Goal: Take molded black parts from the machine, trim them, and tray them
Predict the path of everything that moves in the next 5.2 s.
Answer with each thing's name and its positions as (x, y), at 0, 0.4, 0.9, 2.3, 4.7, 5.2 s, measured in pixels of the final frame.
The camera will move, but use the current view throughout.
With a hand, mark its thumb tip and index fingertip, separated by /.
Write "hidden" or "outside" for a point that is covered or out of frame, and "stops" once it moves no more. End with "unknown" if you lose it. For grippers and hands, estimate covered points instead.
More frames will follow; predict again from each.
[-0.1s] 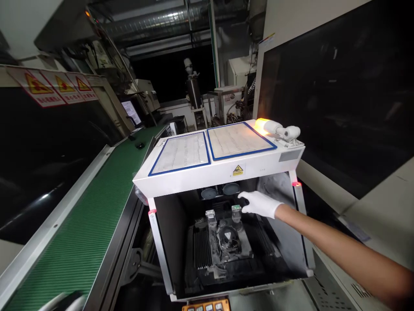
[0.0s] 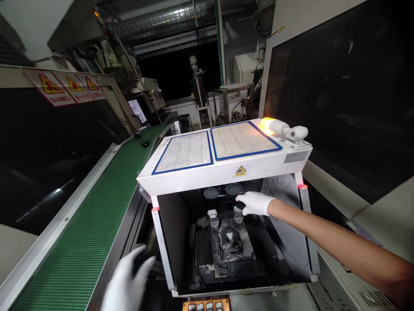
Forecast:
black molded plastic part: (139, 262) (212, 211) hidden hidden hidden hidden
left hand: (149, 257)/(145, 247) (212, 215)/(213, 207) (215, 213)/(217, 207) (220, 207)/(216, 209) unknown
right hand: (246, 213)/(237, 202) (242, 214)/(236, 204) (244, 213)/(234, 205) (229, 210)/(235, 207) unknown

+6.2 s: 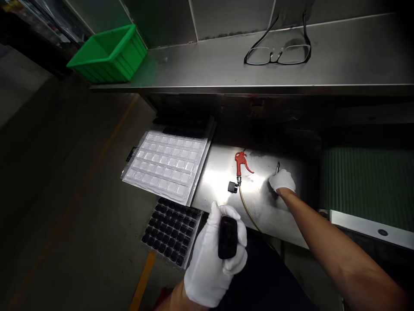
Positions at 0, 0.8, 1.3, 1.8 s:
black molded plastic part: (228, 238) (228, 204) (237, 231) (240, 230)
slim trimming knife: (278, 169) (278, 169) (281, 179) (297, 214)
left hand: (214, 203)/(241, 221) (219, 193)/(234, 199) (259, 248)/(242, 233) (264, 235)/(246, 200)
right hand: (275, 178)/(278, 176) (273, 181)/(275, 183) (278, 185)/(279, 187) (284, 216)/(281, 232)

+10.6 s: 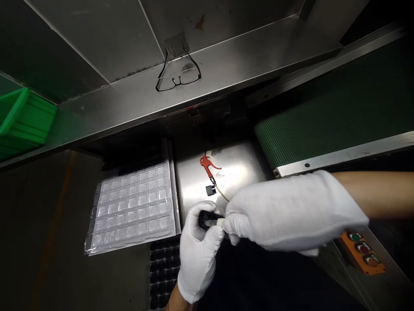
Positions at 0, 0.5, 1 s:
black molded plastic part: (208, 219) (206, 223) (199, 204)
left hand: (223, 222)/(215, 210) (219, 235)/(206, 208) (205, 204)/(197, 195)

